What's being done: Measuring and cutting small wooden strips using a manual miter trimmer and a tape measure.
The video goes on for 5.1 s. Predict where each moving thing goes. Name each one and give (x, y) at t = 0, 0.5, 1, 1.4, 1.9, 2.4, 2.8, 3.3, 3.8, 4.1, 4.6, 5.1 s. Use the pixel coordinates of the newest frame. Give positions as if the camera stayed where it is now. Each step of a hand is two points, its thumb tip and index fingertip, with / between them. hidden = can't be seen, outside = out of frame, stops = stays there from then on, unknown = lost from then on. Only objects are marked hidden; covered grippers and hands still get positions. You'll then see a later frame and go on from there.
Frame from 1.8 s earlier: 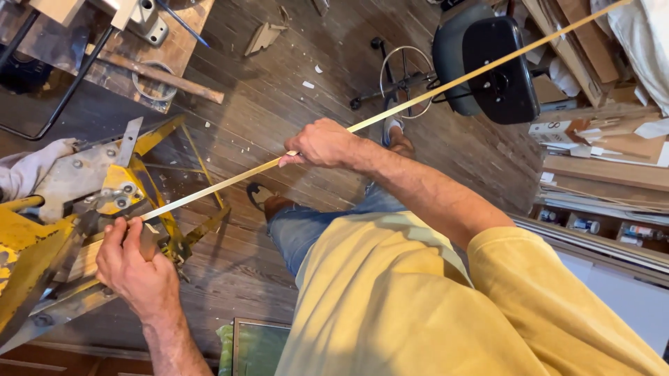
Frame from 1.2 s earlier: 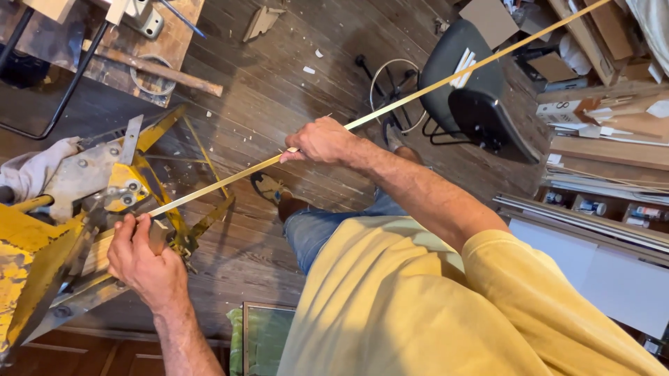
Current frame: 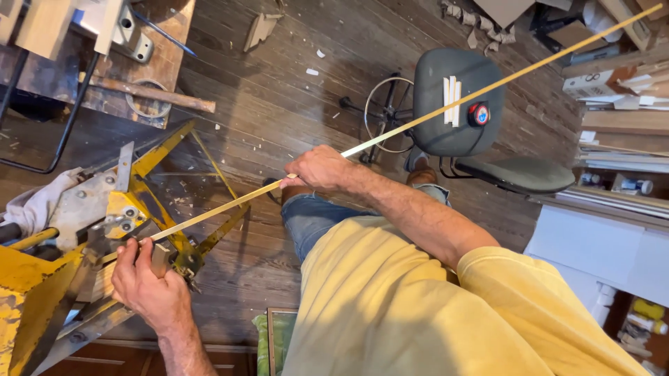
long thin wooden strip: (392, 133) (379, 140) (369, 141) (353, 134) (337, 143) (264, 189) (260, 191) (254, 192) stops
short white and gold wooden strip: (160, 259) (159, 259) (160, 257) (165, 250) (178, 243) (190, 255) (186, 257) (180, 270) (179, 276) (179, 277) (175, 273) (175, 273)
small wooden pencil: (292, 176) (292, 175) (293, 170) (289, 157) (258, 173) (187, 208) (182, 216) (181, 222) (181, 221) (180, 224) stops
left hand: (154, 267)/(149, 242) (159, 265)/(150, 242) (163, 271)/(149, 242) (151, 260)/(143, 244) (174, 262)/(152, 242) (163, 262)/(152, 243) (160, 268)/(142, 248) (154, 278)/(146, 259) (152, 281)/(142, 261) stops
right hand: (281, 188)/(303, 177) (281, 186)/(303, 175) (280, 184)/(299, 171) (277, 169)/(297, 159) (246, 188)/(266, 184) (172, 223)/(195, 218) (170, 228)/(190, 223) (169, 233)/(190, 225) (169, 232)/(192, 224) (166, 234)/(190, 226) stops

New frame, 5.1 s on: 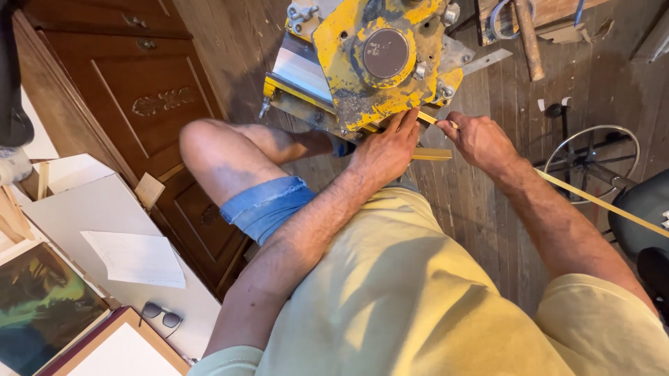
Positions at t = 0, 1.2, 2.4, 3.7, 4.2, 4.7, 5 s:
long thin wooden strip: (554, 181) (549, 177) (438, 226) (451, 173) (451, 160) stops
short white and gold wooden strip: (426, 154) (426, 155) (340, 220) (283, 110) (307, 84) stops
small wooden pencil: (453, 124) (455, 123) (389, 191) (446, 165) (454, 154) (453, 151) (459, 153)
left hand: (409, 137)/(415, 123) (410, 137)/(417, 119) (325, 199)/(332, 192) (266, 107)/(264, 96) (288, 88)/(297, 74) (279, 84)/(302, 81) (271, 75)/(300, 76)
right hand: (443, 121)/(449, 130) (447, 121)/(451, 127) (374, 187)/(395, 184) (433, 166)/(445, 166) (438, 154)/(445, 156) (436, 150)/(442, 159) (442, 151)/(448, 160)

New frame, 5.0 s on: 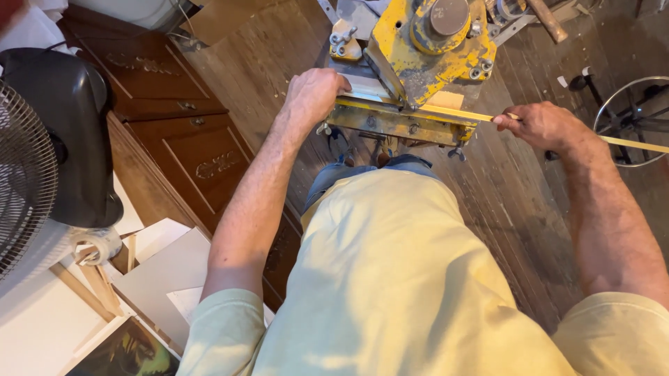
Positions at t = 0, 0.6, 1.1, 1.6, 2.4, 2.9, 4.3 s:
long thin wooden strip: (507, 121) (504, 121) (505, 122) (515, 123) (511, 132) (510, 136) (509, 118)
short white and gold wooden strip: (361, 95) (362, 97) (363, 98) (324, 61) (368, 83) (367, 81) (366, 96)
small wooden pencil: (513, 116) (520, 117) (536, 105) (454, 119) (460, 114) (457, 117) (453, 117)
left hand: (326, 93)/(349, 89) (336, 92)/(352, 93) (331, 91)/(352, 94) (350, 96)/(351, 99) (364, 96)/(355, 91) (364, 97)/(360, 87) (349, 93)/(351, 91)
right hand: (496, 118)/(503, 129) (504, 120)/(507, 132) (517, 107)/(520, 115) (444, 116)/(448, 106) (448, 108)/(453, 105) stops

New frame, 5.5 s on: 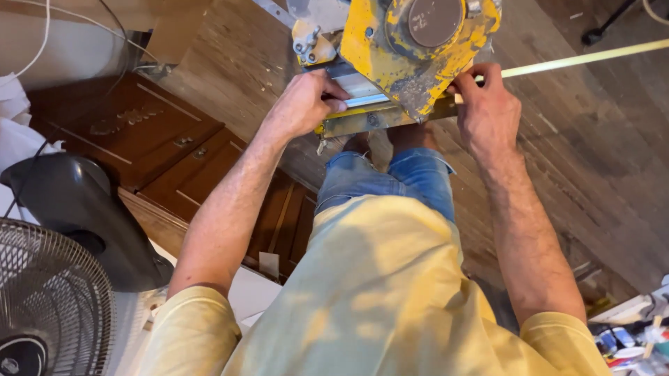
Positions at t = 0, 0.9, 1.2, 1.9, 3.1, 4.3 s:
long thin wooden strip: (517, 71) (516, 69) (516, 69) (515, 70) (532, 64) (552, 65)
short white and gold wooden strip: (365, 101) (367, 98) (365, 97) (366, 97) (363, 100) (314, 82)
small wooden pencil: (458, 99) (456, 97) (454, 97) (454, 95) (449, 100) (458, 115)
left hand: (345, 109)/(348, 100) (347, 104)/(349, 96) (347, 104)/(348, 96) (347, 102)/(348, 96) (343, 106)/(343, 97) (296, 88)/(297, 83)
right hand: (451, 85)/(457, 78) (453, 88)/(454, 72) (450, 85)/(455, 72) (448, 82)/(454, 74) (452, 89)/(449, 81) (448, 103)/(444, 84)

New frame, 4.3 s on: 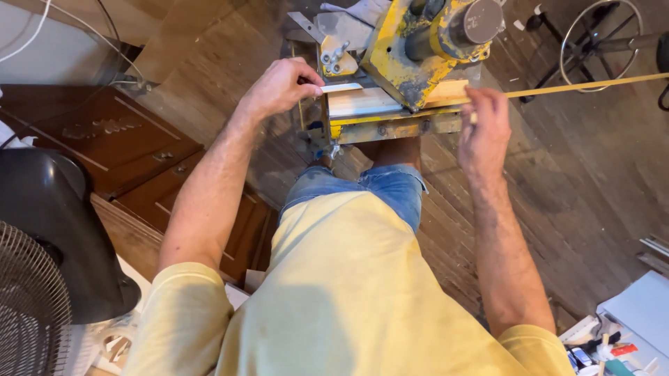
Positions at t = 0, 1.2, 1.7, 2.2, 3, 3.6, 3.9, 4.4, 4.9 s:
long thin wooden strip: (533, 92) (493, 96) stops
short white and gold wooden strip: (340, 88) (329, 90) (327, 91) (322, 90) (337, 89) (341, 88) (352, 85) (352, 86) hidden
small wooden pencil: (474, 118) (359, 96) (355, 100) (349, 98) (359, 153) (338, 146) hidden hidden hidden
left hand: (323, 92)/(322, 88) (312, 99)/(301, 86) (312, 99)/(306, 88) (315, 83)/(317, 83) (311, 105)/(307, 84) (315, 98)/(321, 89) (326, 91)/(331, 88) (325, 92)/(331, 87) (315, 100)/(305, 85)
right hand: (466, 107)/(462, 92) (372, 97)/(365, 83) (366, 95)/(347, 79) (356, 94)/(353, 88) (344, 144)/(348, 127) (342, 145)/(334, 115) (342, 102)/(339, 79) (343, 97)/(340, 81) (359, 95)/(356, 88)

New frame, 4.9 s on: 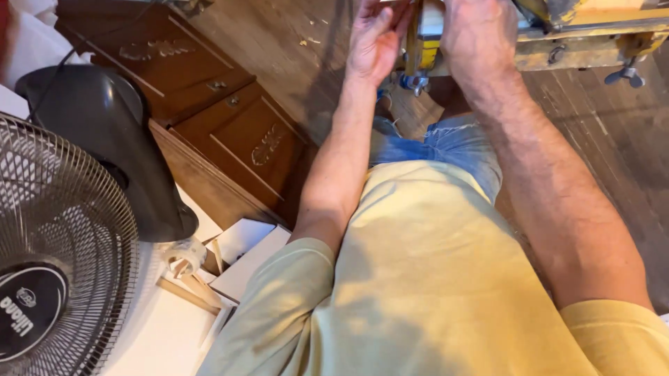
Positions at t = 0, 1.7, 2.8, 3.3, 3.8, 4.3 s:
left hand: (391, 14)/outside outside outside outside outside outside
right hand: (452, 9)/outside outside outside stops

